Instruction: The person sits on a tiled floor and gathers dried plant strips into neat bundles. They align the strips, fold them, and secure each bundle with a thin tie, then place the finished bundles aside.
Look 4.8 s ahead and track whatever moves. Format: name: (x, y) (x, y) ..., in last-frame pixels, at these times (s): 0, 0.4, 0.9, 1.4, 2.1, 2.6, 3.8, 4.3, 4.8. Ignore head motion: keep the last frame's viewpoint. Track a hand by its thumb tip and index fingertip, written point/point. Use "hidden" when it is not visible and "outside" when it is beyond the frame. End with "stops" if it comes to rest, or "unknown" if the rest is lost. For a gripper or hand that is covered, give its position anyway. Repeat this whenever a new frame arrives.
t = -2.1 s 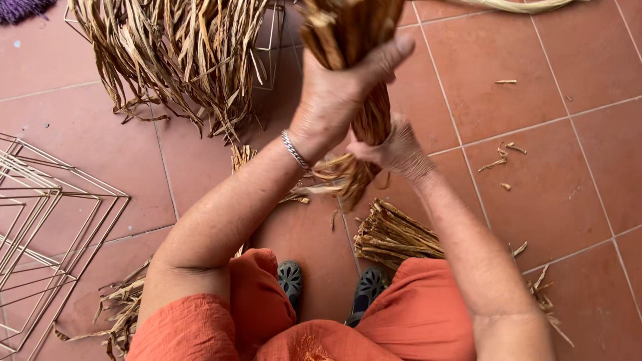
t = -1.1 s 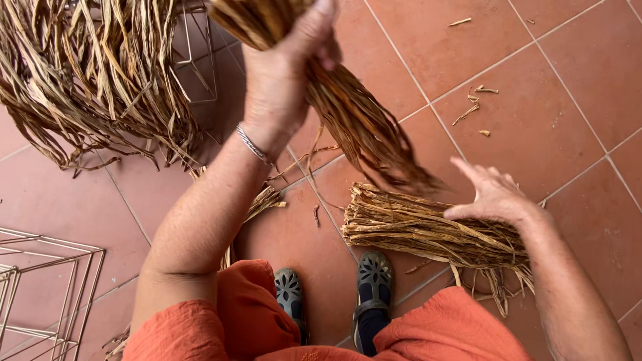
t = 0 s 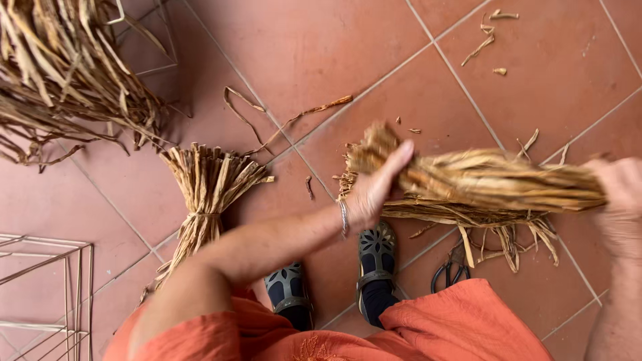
handful of brown dried strips: (476, 180) (452, 191) hidden hidden hidden hidden hidden hidden hidden
golden bundle of dried strips: (456, 213) (456, 213) (453, 190) (449, 186) (434, 184) (428, 176) (435, 180) (447, 172) (447, 172)
crooked dried strip with orange tip: (281, 128) (281, 128) (281, 128) (281, 128) (271, 118) (252, 86) (246, 33) (325, 59) (423, 106)
left hand: (406, 148)/(410, 153) (380, 179)/(385, 190) (377, 183)/(381, 188) (316, 188)/(322, 185) (305, 129)/(306, 104) (268, 92)/(272, 84) (258, 21)/(283, 28) (341, 88)/(337, 76) (419, 138)/(429, 128)
right hand: (575, 192)/(578, 184) (454, 238)/(463, 171) (378, 210)/(375, 161) (373, 212)/(373, 145) (376, 200)/(358, 159) (378, 188)/(362, 158) (367, 186)/(362, 154) (361, 204)/(364, 144) (428, 154)/(450, 122)

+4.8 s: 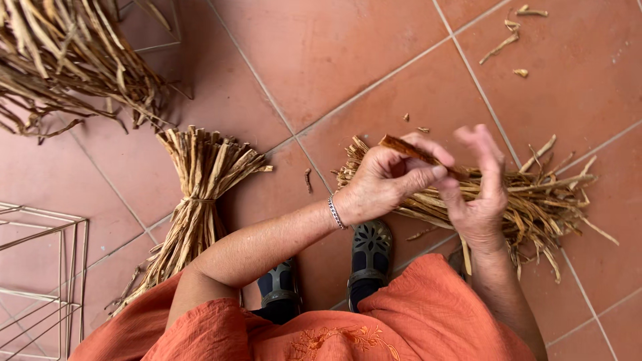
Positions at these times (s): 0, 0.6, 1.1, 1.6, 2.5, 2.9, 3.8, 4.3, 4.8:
golden bundle of dried strips: (461, 199) (461, 199) (461, 199) (461, 199) (461, 199) (465, 192) (457, 201) (443, 203) (395, 166)
crooked dried strip with orange tip: (431, 160) (409, 185) hidden hidden hidden hidden hidden hidden hidden
long dried tie strip: hidden hidden hidden (407, 199) (353, 97) (348, 93) stops
left hand: (432, 170)/(444, 160) (366, 186)/(367, 179) (363, 185)/(367, 176) (384, 208)/(395, 193) (304, 172)/(297, 173) (353, 242)/(346, 232) (388, 200)/(369, 186) (393, 192)/(367, 172) (331, 145)/(316, 132)
right hand: (442, 182)/(469, 149) (439, 196)/(441, 188) (397, 203)/(400, 201) (414, 210)/(419, 204) (411, 161)/(415, 121) (398, 214)/(390, 146) (397, 201)/(389, 158) (401, 197)/(384, 162) (338, 151)/(335, 108)

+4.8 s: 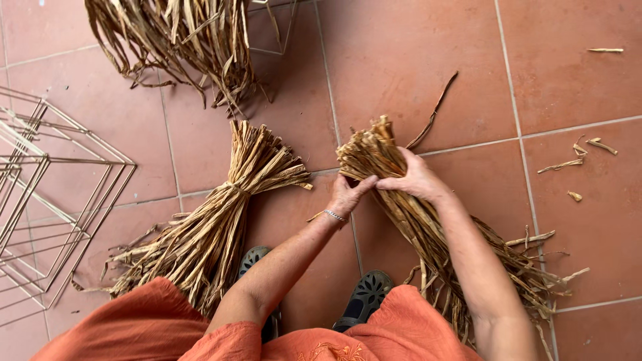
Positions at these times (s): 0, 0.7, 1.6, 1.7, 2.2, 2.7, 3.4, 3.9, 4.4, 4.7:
golden bundle of dried strips: (426, 221) (423, 211) (442, 223) (441, 223) (443, 223) (433, 228) (433, 224) (433, 224) (431, 220) (430, 219)
long dried tie strip: (421, 135) (413, 148) (398, 172) (389, 170) (382, 180) (381, 176) (385, 174) stops
left hand: (377, 178)/(366, 162) (349, 207)/(346, 201) (387, 193)/(392, 185) (386, 180)/(388, 171) (386, 181)/(392, 168) (383, 183)/(383, 179) (384, 182)/(381, 172) (382, 183)/(377, 179) (378, 190)/(367, 198) (373, 196)/(364, 203)
right hand: (381, 186)/(392, 149) (417, 140)/(424, 146) (393, 170)/(397, 166) (396, 172)/(397, 168) (384, 184)/(383, 178) (391, 179)/(386, 167) (395, 175)/(399, 169) (390, 177)/(389, 169) (393, 159)/(401, 164) (393, 154)/(402, 159)

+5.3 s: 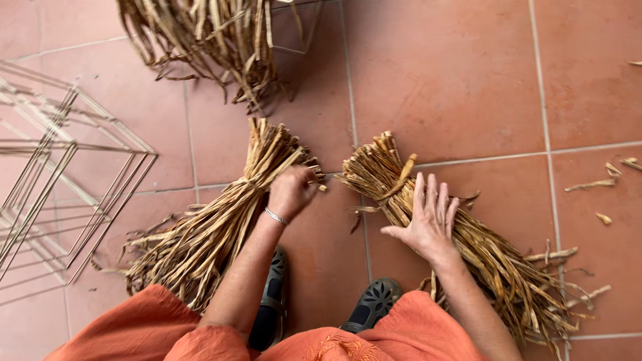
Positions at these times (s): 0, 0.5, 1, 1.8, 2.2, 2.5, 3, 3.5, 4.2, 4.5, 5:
golden bundle of dried strips: (446, 233) (461, 234) outside outside stops
tied bundle of pale dried strips: (236, 203) (233, 206) (243, 180) (528, 259) outside outside (637, 202) (634, 193) (582, 163) stops
long dried tie strip: (393, 189) (393, 189) (601, 186) outside outside outside outside hidden hidden hidden hidden
large loose bunch of dried strips: (201, 40) (201, 40) (201, 40) (201, 40) (201, 40) (201, 40) (201, 40) (201, 40) outside outside (127, 18)
rectangular wire basket frame: (289, 20) (289, 20) (289, 20) (289, 20) (289, 20) (289, 20) (289, 20) (289, 20) outside outside (252, 19)
left hand: (314, 185)/(312, 177) (275, 196)/(239, 157) (262, 177)/(244, 152) (485, 228)/(471, 176) (571, 195)/(561, 124) (447, 212)/(448, 192) (382, 207)/(379, 198) (370, 210)/(372, 199) (291, 32)/(291, 10) (320, 13)/(320, 1) (332, 49)/(338, 22)
right hand: (386, 230)/(424, 172) (409, 215)/(427, 170) (576, 229)/(631, 178) (403, 264)/(439, 172) (552, 277)/(635, 216) outside (636, 234)/outside (617, 239)/outside (450, 168)/(461, 138) (396, 163)/(397, 134) (376, 85)/(385, 91)

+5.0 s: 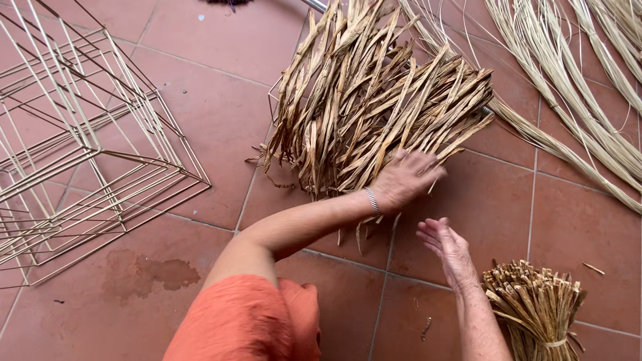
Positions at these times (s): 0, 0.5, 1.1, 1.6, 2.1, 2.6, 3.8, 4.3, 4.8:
large loose bunch of dried strips: (366, 110) (373, 116) (387, 116) (388, 128) (403, 135) (576, 90) (437, 323) (422, 337) (435, 328)
rectangular wire basket frame: (361, 115) (365, 120) (365, 120) (365, 120) (369, 126) (349, 119) (311, 95) stops
curved tan dried strip: hidden hidden hidden hidden hidden hidden (363, 116) (359, 117) (376, 186)
left hand: (414, 174)/(434, 163) (300, 100)/(265, 96) (362, 159)/(356, 157) (390, 222)/(393, 196) (367, 175)/(360, 156) (332, 137)/(331, 141) (300, 121)/(308, 109) (351, 126)/(377, 116) (402, 190)/(399, 187)
right hand: (443, 221)/(429, 220) (446, 185)/(421, 198) (409, 171)/(404, 178) (374, 178)/(380, 176) (398, 174)/(405, 168) (592, 113)/(604, 97) outside outside outside/(447, 354)

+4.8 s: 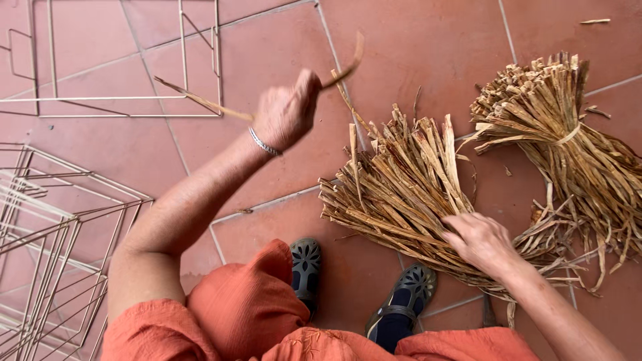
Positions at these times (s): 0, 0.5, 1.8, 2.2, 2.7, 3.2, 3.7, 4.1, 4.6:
large loose bunch of dried strips: (421, 206) (420, 217) (425, 213) (449, 200) (435, 215) stops
curved tan dried strip: (276, 110) (294, 207) (180, 229) (180, 229) (256, 206) (253, 215) (199, 200) (254, 202) (244, 206)
small bunch of dried strips: hidden hidden (180, 151) (198, 167) (312, 223) (279, 199) (241, 195) (305, 213) (297, 211)
left hand: (307, 94)/(303, 92) (299, 189)/(291, 181) (77, 91)/(96, 78) (206, 172)/(200, 164) (326, 192)/(335, 185) (275, 166)/(282, 171) (274, 180)/(271, 168) (317, 187)/(321, 192) (297, 183)/(307, 187)
right hand: (445, 236)/(445, 220) (346, 185)/(351, 188) (380, 254)/(364, 228) (388, 209)/(393, 184) (348, 206)/(352, 198) (337, 204)/(339, 201) (374, 194)/(379, 191) (330, 212)/(333, 209) (327, 208)/(329, 209)

